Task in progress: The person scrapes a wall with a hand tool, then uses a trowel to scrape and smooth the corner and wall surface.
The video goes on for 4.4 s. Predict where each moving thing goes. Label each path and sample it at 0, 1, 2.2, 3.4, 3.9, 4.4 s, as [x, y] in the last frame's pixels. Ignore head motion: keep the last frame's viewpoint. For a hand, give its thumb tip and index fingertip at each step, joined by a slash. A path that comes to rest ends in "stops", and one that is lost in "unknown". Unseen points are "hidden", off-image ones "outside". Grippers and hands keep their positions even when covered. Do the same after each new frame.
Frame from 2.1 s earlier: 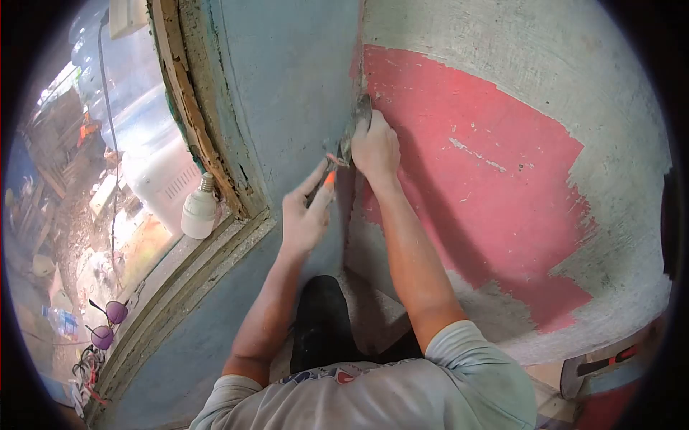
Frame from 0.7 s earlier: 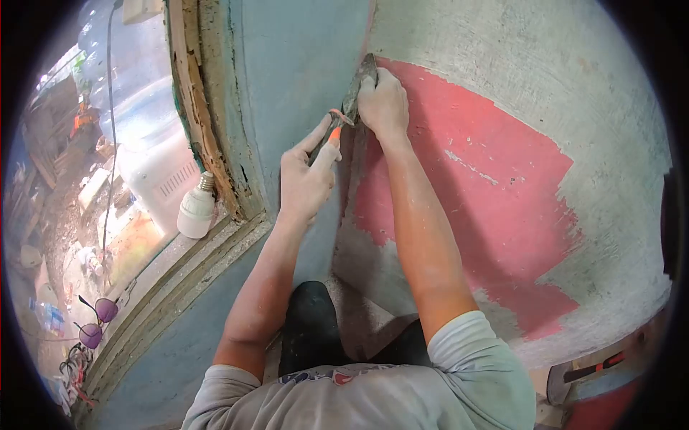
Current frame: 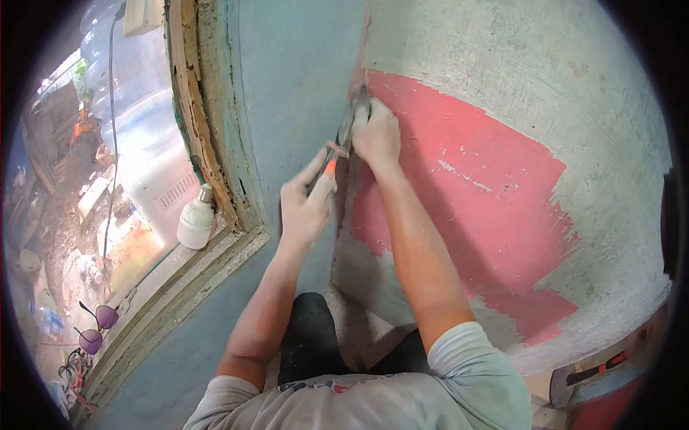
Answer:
pointed trowel with orange and black handle: [344, 135] [346, 142] [342, 120] [331, 167] [334, 235] [336, 271]
left hand: [329, 179]/[325, 155] [333, 178]/[328, 155] [334, 135]/[347, 153] [335, 142]/[331, 173] [317, 310]/[315, 307] [341, 302]/[333, 306]
right hand: [363, 110]/[364, 112] [366, 109]/[369, 112] [360, 82]/[363, 79] [353, 114]/[365, 100] [322, 297]/[327, 291] [342, 265]/[343, 262]

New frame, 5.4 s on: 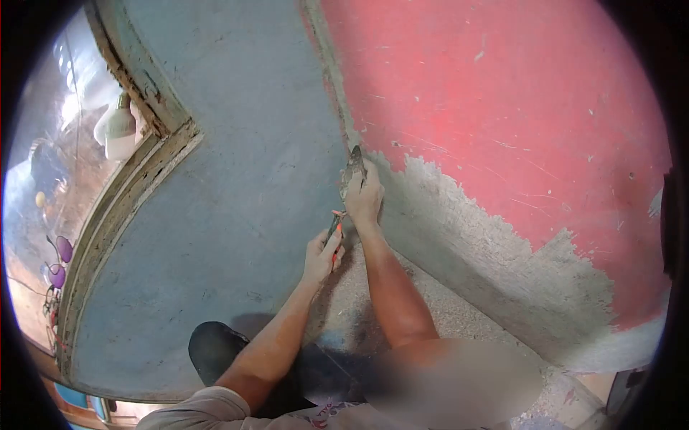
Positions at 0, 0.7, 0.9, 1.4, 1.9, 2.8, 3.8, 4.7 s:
pointed trowel with orange and black handle: [346, 191] [336, 185] [328, 171] [335, 176] [338, 182] [341, 193] [337, 186] [345, 196]
left hand: [338, 231]/[344, 238] [326, 218]/[333, 221] [319, 203]/[325, 207] [331, 210]/[341, 214] [331, 214]/[340, 221] [335, 223]/[344, 229] [328, 217]/[338, 225] [336, 223]/[345, 231]
right hand: [356, 172]/[357, 160] [350, 165]/[344, 154] [347, 147]/[338, 134] [349, 152]/[341, 141] [352, 163]/[344, 150] [351, 174]/[345, 164] [349, 170]/[342, 160] [355, 175]/[350, 169]

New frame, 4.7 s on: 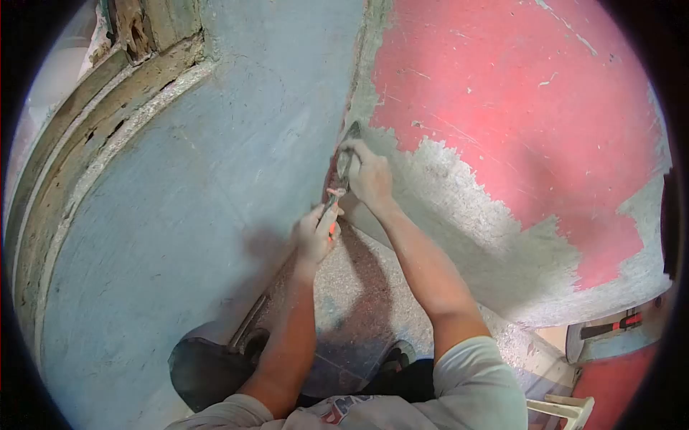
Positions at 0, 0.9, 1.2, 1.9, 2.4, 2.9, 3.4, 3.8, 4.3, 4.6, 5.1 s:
pointed trowel with orange and black handle: [342, 174] [347, 168] [349, 159] [351, 172] [355, 147] [354, 148] [352, 165] [352, 167] [365, 144] [354, 168] [356, 172]
left hand: [334, 206]/[342, 214] [341, 206]/[340, 210] [341, 199]/[340, 207] [342, 208]/[346, 213] [342, 184]/[348, 196] [343, 182]/[348, 192] [344, 196]/[349, 206] [339, 197]/[342, 206] [346, 174]/[347, 197] [343, 190]/[340, 215] [338, 192]/[328, 225]
right hand: [355, 151]/[348, 144] [367, 147]/[358, 132] [373, 138]/[366, 120] [372, 149]/[362, 134] [379, 121]/[368, 105] [374, 125]/[364, 108] [371, 137]/[361, 123] [369, 142]/[359, 126] [386, 119]/[394, 101] [366, 136]/[349, 127] [384, 134]/[353, 136]

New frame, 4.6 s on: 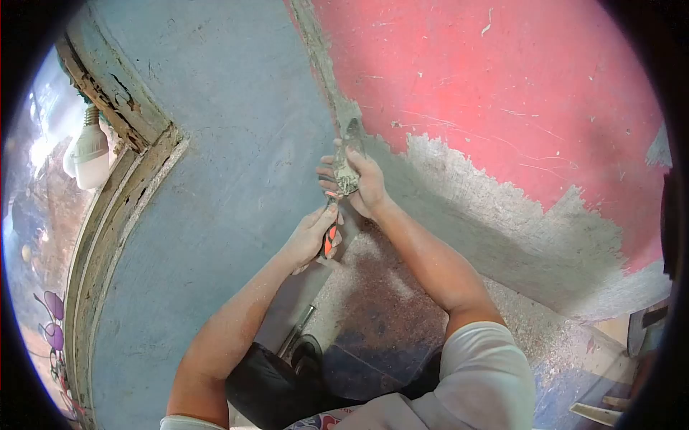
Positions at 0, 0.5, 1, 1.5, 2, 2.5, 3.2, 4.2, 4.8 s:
pointed trowel with orange and black handle: [344, 181] [353, 183] [361, 192] [361, 188] [351, 174] [350, 178] [346, 175] [347, 174] [347, 188]
left hand: [334, 203]/[340, 225] [337, 205]/[336, 235] [350, 217]/[347, 242] [353, 213]/[348, 238] [343, 198]/[341, 225] [341, 201]/[337, 224] [336, 193]/[336, 222] [340, 198]/[337, 224] [339, 206]/[335, 232]
right hand: [348, 149]/[339, 144] [372, 142]/[346, 150] [376, 150]/[351, 160] [376, 146]/[351, 156] [374, 128]/[346, 138] [370, 130]/[343, 141] [365, 128]/[340, 141] [359, 130]/[342, 140] [360, 140]/[344, 151]

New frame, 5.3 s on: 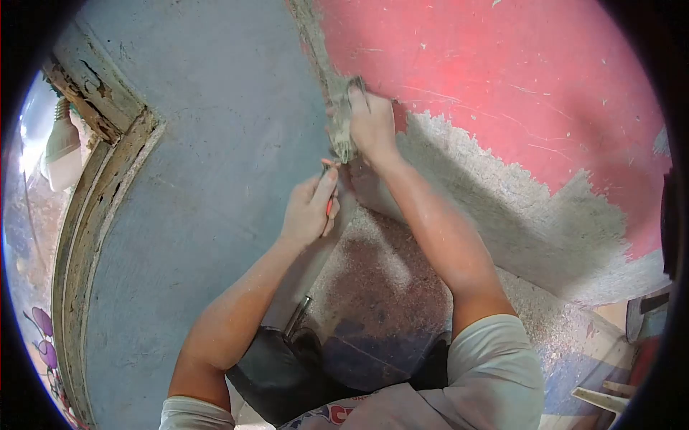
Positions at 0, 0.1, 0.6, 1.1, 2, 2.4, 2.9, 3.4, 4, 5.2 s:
pointed trowel with orange and black handle: [342, 145] [341, 142] [343, 165] [355, 187] [353, 172] [353, 171] [352, 158] [352, 143] [356, 181] [354, 153]
left hand: [332, 170]/[334, 199] [330, 165]/[332, 194] [335, 186]/[333, 211] [351, 209]/[345, 233] [344, 189]/[336, 218] [342, 191]/[336, 217] [337, 180]/[333, 207] [339, 169]/[335, 198] [345, 200]/[336, 224] [345, 178]/[339, 205]
right hand: [355, 92]/[337, 108] [350, 85]/[334, 107] [355, 112]/[342, 129] [366, 137]/[363, 150] [368, 115]/[365, 133] [366, 117]/[367, 134] [366, 99]/[363, 117] [363, 85]/[361, 104] [367, 126]/[371, 142] [369, 93]/[369, 115]

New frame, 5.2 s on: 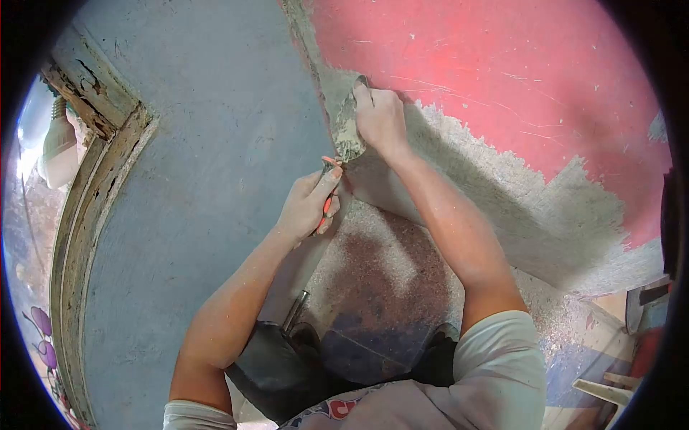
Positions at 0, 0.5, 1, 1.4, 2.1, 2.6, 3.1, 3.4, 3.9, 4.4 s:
pointed trowel with orange and black handle: [347, 144] [351, 154] [347, 165] [348, 158] [345, 135] [341, 158] [339, 174] [338, 167] [347, 187] [332, 168]
left hand: [337, 168]/[333, 195] [341, 177]/[334, 202] [342, 185]/[334, 211] [340, 179]/[334, 205] [334, 158]/[331, 186] [338, 184]/[329, 211] [336, 192]/[324, 217] [335, 191]/[326, 216] [342, 206]/[334, 228] [329, 189]/[322, 213]
right hand: [360, 85]/[361, 106] [364, 94]/[364, 115] [359, 110]/[364, 130] [360, 104]/[362, 122] [357, 75]/[360, 98] [349, 105]/[354, 124] [349, 120]/[351, 136] [348, 118]/[350, 135] [356, 138]/[359, 153] [338, 121]/[339, 135]

